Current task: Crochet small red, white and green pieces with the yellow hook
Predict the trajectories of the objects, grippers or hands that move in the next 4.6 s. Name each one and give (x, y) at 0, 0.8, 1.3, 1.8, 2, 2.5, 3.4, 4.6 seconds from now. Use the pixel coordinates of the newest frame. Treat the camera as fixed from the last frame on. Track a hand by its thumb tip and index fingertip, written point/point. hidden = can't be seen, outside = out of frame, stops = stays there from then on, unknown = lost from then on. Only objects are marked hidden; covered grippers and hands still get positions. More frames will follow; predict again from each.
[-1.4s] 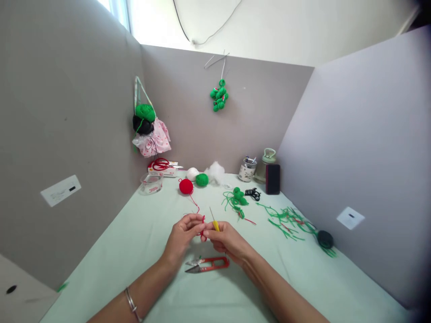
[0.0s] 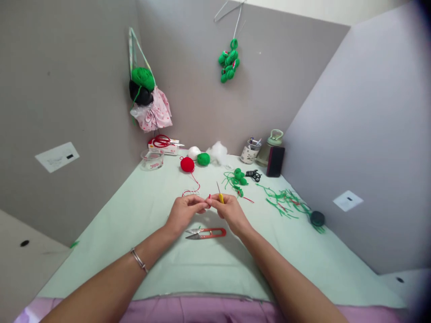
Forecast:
yellow crochet hook: (222, 198) (221, 207) (223, 200) (225, 193) (228, 192) (244, 204) (253, 269) (255, 259)
small red crochet piece: (207, 202) (202, 200) (205, 202) (207, 201) (211, 200) (221, 214) (224, 236) (223, 235)
left hand: (211, 204)/(207, 205) (205, 196)/(202, 201) (208, 199)/(206, 203) (209, 201)/(207, 204) (207, 202)/(203, 200) (194, 181)/(209, 217) (227, 234)/(228, 213) (226, 232)/(223, 213)
right hand: (205, 198)/(208, 205) (209, 202)/(207, 205) (212, 197)/(209, 202) (212, 193)/(210, 197) (215, 192)/(213, 194) (231, 205)/(226, 204) (230, 239)/(223, 232) (227, 242)/(218, 233)

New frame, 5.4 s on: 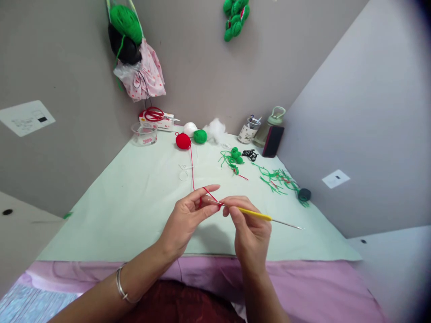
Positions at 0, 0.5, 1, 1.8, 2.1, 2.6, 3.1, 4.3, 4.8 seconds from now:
yellow crochet hook: (255, 214) (260, 207) (247, 243) (267, 212) (264, 219) (241, 247) (264, 216) (275, 220) (260, 237)
small red crochet piece: (220, 205) (221, 206) (221, 205) (232, 206) (226, 208) (223, 211) (224, 208) (235, 229) (223, 211)
left hand: (222, 204)/(219, 187) (222, 202)/(222, 189) (223, 203)/(224, 193) (228, 217)/(228, 199) (222, 200)/(228, 195) (229, 209)/(226, 190) (228, 210)/(230, 197) (231, 222)/(237, 205) (222, 206)/(223, 195)
right hand: (233, 205)/(224, 207) (241, 202)/(232, 204) (229, 218)/(220, 209) (245, 204)/(238, 202) (239, 208)/(230, 207) (228, 216)/(223, 208) (240, 207)/(232, 203) (265, 218)/(252, 224) (237, 219)/(228, 212)

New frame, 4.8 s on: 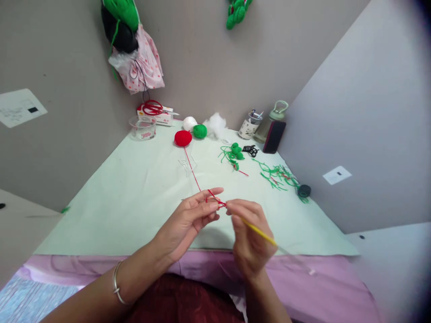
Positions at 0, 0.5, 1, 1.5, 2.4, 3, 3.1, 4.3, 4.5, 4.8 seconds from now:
yellow crochet hook: (259, 232) (254, 229) (260, 207) (263, 209) (263, 209) (244, 237) (258, 226) (250, 231) (253, 226) (270, 214)
left hand: (221, 200)/(222, 190) (226, 202)/(224, 188) (222, 200)/(220, 183) (225, 202)/(219, 181) (226, 203)/(223, 186) (228, 206)/(222, 185) (222, 202)/(223, 190) (223, 201)/(222, 191) (225, 202)/(222, 187) (222, 202)/(219, 184)
right hand: (236, 214)/(227, 207) (228, 211)/(219, 207) (241, 202)/(233, 202) (241, 202)/(235, 202) (243, 202)/(235, 202) (228, 211)/(219, 206) (235, 208)/(227, 205) (229, 209)/(224, 202) (230, 210)/(224, 203) (249, 205)/(239, 203)

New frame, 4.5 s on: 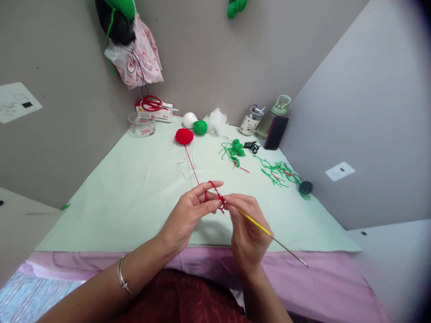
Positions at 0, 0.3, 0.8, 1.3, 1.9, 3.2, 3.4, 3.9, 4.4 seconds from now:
yellow crochet hook: (255, 223) (272, 211) (272, 214) (272, 213) (270, 210) (259, 202) (258, 205) (272, 211) (269, 212)
left hand: (226, 199)/(223, 184) (223, 199)/(220, 181) (223, 200)/(221, 181) (224, 203)/(221, 181) (227, 204)/(216, 176) (227, 202)/(225, 185) (225, 199)/(224, 187) (221, 196)/(217, 193) (223, 198)/(218, 197)
right hand: (231, 207)/(225, 201) (251, 202)/(241, 200) (247, 203)/(238, 204) (247, 205)/(237, 207) (250, 205)/(240, 206) (237, 197)/(231, 196) (236, 198)/(229, 197) (251, 202)/(243, 202) (243, 202)/(235, 200)

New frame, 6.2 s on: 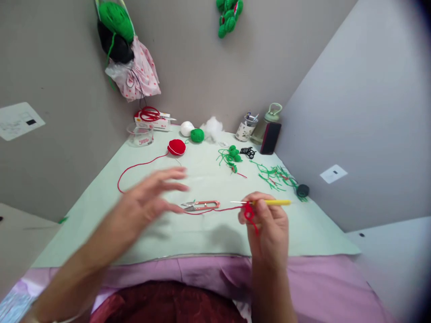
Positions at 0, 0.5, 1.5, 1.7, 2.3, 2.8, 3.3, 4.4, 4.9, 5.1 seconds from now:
yellow crochet hook: (273, 203) (267, 215) (266, 208) (271, 229) (267, 238) (270, 218) (263, 229) (267, 208) (260, 216) (260, 216)
small red crochet piece: (249, 212) (230, 215) (226, 211) (225, 209) (224, 210) (224, 210) (223, 207) (222, 209) (221, 211) (222, 214)
left hand: (145, 165)/(162, 165) (213, 187)/(225, 209) (225, 204)/(225, 190) (224, 205)/(220, 187) (225, 208)/(221, 190) (226, 208)/(224, 191) (225, 206)/(226, 197) (223, 210)/(226, 200) (221, 202)/(228, 199) (228, 209)/(225, 194)
right hand: (259, 198)/(250, 201) (243, 207)/(235, 206) (247, 205)/(238, 206) (243, 215)/(234, 210) (238, 221)/(230, 216) (247, 211)/(237, 212) (237, 215)/(230, 210) (251, 205)/(242, 207) (236, 208)/(229, 205) (236, 208)/(230, 207)

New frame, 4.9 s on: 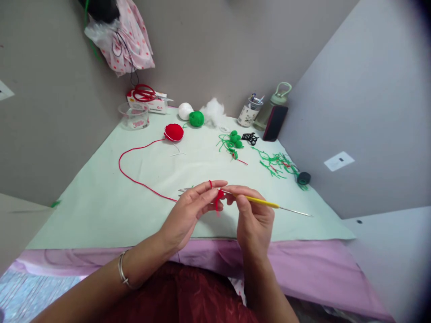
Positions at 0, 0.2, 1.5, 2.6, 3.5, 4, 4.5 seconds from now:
yellow crochet hook: (261, 202) (261, 202) (234, 233) (266, 199) (249, 222) (259, 206) (255, 203)
small red crochet piece: (220, 196) (220, 200) (220, 196) (222, 196) (224, 194) (228, 199) (225, 203)
left hand: (219, 187)/(228, 184) (227, 194)/(225, 179) (224, 195)/(225, 181) (223, 191)/(224, 184) (229, 194)/(223, 175) (228, 197)/(227, 180) (224, 197)/(225, 180)
right hand: (236, 193)/(228, 191) (236, 194)/(229, 192) (225, 207)/(216, 200) (250, 194)/(241, 196) (229, 198)/(224, 193) (234, 195)/(229, 194) (227, 197)/(229, 195)

